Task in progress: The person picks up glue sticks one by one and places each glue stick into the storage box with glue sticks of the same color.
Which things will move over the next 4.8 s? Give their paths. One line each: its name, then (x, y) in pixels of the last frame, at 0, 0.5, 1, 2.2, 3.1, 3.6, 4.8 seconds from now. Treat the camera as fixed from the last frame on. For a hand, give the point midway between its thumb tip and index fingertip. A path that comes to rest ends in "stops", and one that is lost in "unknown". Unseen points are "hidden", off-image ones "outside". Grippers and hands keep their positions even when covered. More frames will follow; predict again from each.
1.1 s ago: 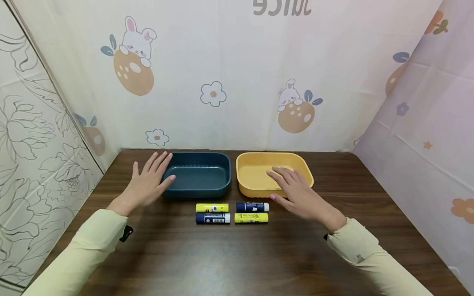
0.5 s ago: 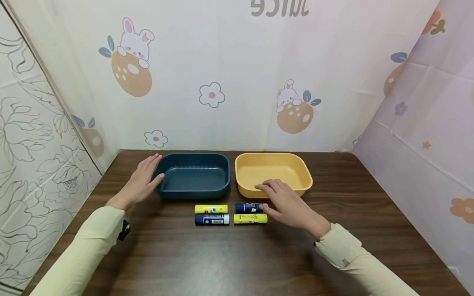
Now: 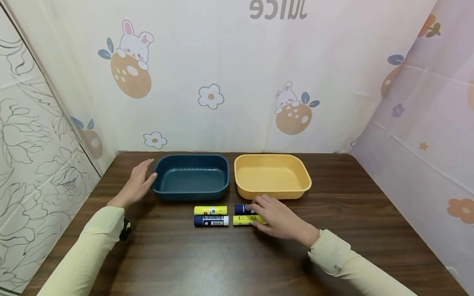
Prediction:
yellow glue stick: (250, 220) (250, 220) (249, 219) (250, 220) (253, 197) (258, 181) (265, 170)
right hand: (257, 217) (258, 220) (257, 221) (259, 221) (264, 199) (268, 182) (274, 171)

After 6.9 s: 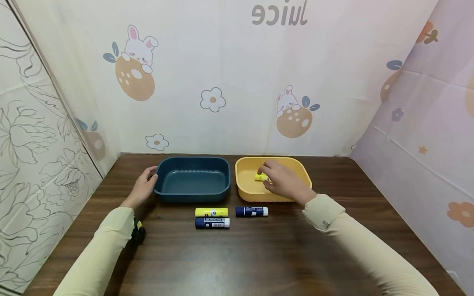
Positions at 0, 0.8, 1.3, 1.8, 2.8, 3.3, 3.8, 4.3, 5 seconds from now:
dark blue glue stick: (252, 211) (252, 211) (252, 211) (251, 211) (251, 208) (249, 195) (241, 186) (229, 178) (216, 171)
right hand: (269, 180) (252, 207) (255, 213) (261, 214) (263, 211) (261, 197) (254, 188) (242, 181) (228, 174)

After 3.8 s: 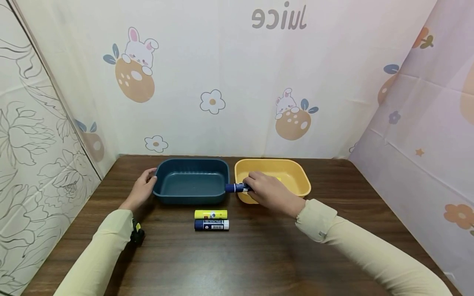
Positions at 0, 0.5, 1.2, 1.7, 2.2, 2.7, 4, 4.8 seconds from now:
dark blue glue stick: (241, 187) (229, 179) (216, 173) (205, 169) (203, 171) (205, 176) (209, 173) (209, 173)
right hand: (253, 190) (241, 182) (228, 175) (217, 172) (214, 173) (215, 177) (217, 172) (220, 191)

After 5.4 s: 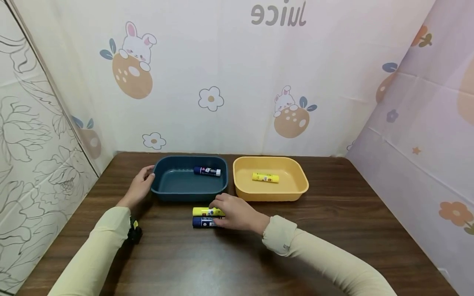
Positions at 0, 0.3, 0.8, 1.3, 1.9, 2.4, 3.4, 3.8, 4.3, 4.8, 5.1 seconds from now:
dark blue glue stick: (209, 222) (209, 222) (209, 222) (209, 222) (210, 223) (210, 213) (207, 183) (204, 176) (200, 172) (200, 175) (199, 177)
right hand: (218, 215) (218, 222) (220, 225) (220, 224) (220, 224) (222, 214) (218, 184) (215, 177) (211, 174) (211, 177) (210, 178)

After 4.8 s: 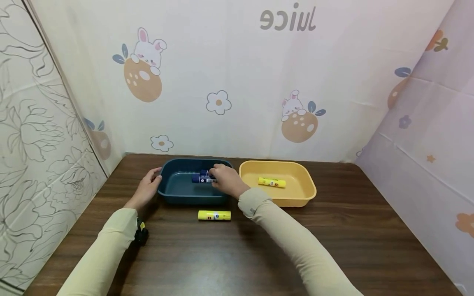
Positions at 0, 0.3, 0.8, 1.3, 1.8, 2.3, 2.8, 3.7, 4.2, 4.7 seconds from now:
right hand: (217, 180) (217, 181) (217, 182) (218, 183) (228, 175) (236, 186) (235, 208) (226, 219) (226, 218) (229, 213)

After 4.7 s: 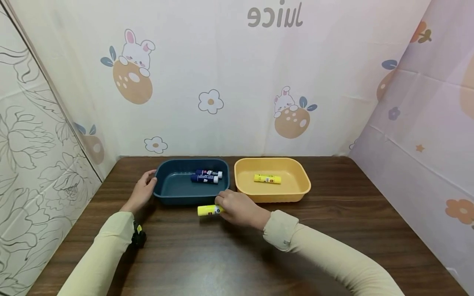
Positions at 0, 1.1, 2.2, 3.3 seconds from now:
yellow glue stick: (214, 210) (239, 174) (257, 176) (256, 183)
right hand: (225, 211) (250, 177) (268, 179) (267, 186)

